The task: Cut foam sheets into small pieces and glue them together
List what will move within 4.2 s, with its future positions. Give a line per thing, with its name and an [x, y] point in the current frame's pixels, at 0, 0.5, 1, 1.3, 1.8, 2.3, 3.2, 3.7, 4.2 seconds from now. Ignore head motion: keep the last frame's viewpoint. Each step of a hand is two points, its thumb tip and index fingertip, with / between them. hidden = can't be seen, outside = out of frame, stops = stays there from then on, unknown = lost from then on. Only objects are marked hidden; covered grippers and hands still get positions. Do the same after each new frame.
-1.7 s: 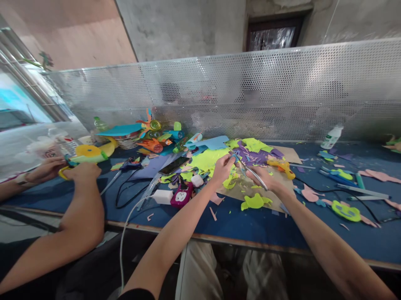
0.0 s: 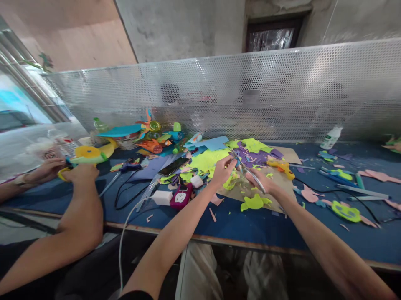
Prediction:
silver metal scissors: [247, 171] [248, 168] [249, 171] [249, 167] [249, 171] [249, 172] [248, 163] [252, 162] [256, 161]
right hand: [243, 178]/[243, 177] [243, 173]/[246, 174] [245, 175]/[248, 177] [243, 169]/[255, 175] [244, 176]/[246, 177] [244, 177]/[243, 176] [247, 169]/[254, 173] unknown

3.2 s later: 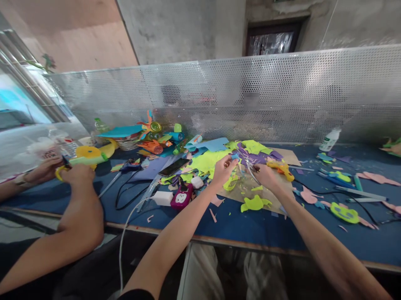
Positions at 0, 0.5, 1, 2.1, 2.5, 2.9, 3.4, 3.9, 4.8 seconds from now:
silver metal scissors: [248, 164] [252, 164] [256, 163] [249, 171] stops
small blue foam piece: [235, 157] [235, 157] [237, 166] [230, 155] [232, 158] [232, 158] [233, 159] [233, 160] [236, 163]
left hand: [238, 160]/[237, 165] [237, 159]/[238, 166] [241, 165]/[239, 171] [232, 157]/[230, 166] [235, 159]/[232, 170] [236, 160]/[232, 170] [236, 160]/[233, 171] [237, 161]/[233, 171] [238, 162]/[236, 173]

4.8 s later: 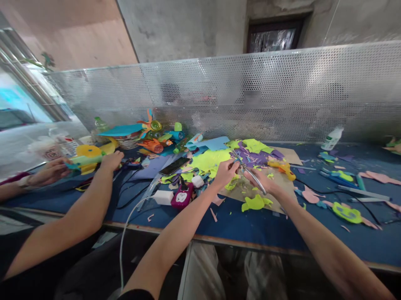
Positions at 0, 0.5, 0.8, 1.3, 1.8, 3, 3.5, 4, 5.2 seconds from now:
silver metal scissors: [248, 172] [248, 171] [248, 171] [247, 171] [247, 170] hidden [247, 170] hidden [257, 161]
left hand: [239, 161]/[237, 172] [239, 162]/[237, 173] [240, 162]/[237, 173] [239, 161]/[237, 172] [239, 161]/[236, 172] [242, 164]/[237, 176] [240, 162]/[236, 173] [235, 157]/[236, 168] [245, 168]/[244, 172]

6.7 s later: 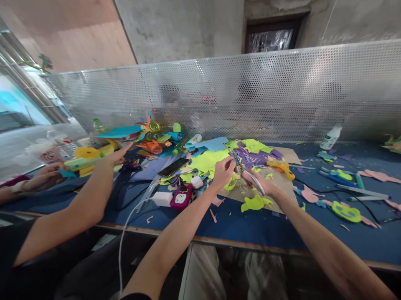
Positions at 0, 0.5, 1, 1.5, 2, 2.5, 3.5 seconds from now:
left hand: [236, 161]/[236, 170] [236, 160]/[235, 169] [231, 154]/[231, 159] [233, 155]/[231, 161] [235, 158]/[235, 165] [234, 158]/[234, 168] [236, 160]/[234, 170]
right hand: [241, 176]/[249, 182] [239, 173]/[248, 182] [241, 170]/[245, 175] [238, 176]/[244, 177] [240, 174]/[249, 178] stops

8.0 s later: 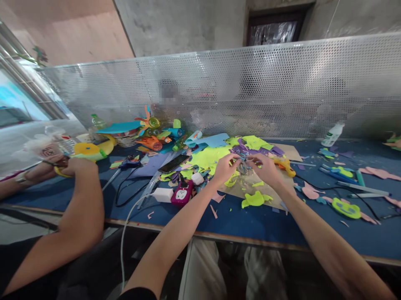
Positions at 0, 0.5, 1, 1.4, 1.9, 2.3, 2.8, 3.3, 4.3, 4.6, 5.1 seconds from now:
silver metal scissors: [245, 167] [244, 175] [244, 175] [244, 175] [244, 175] [244, 175] [244, 175] [244, 175] hidden hidden hidden
lime green foam cutout: [256, 199] [256, 199] [256, 199] [256, 200] [252, 164] [251, 156] [247, 157] [250, 156] [246, 158] stops
right hand: [249, 162]/[247, 159] [247, 165]/[246, 165] [248, 170]/[249, 171] [258, 202]/[257, 195] [252, 166]/[250, 164] [258, 160]/[252, 157] [253, 165]/[245, 156] [250, 160]/[254, 152] [248, 160]/[251, 158] [247, 162]/[254, 157] [249, 161]/[246, 162]

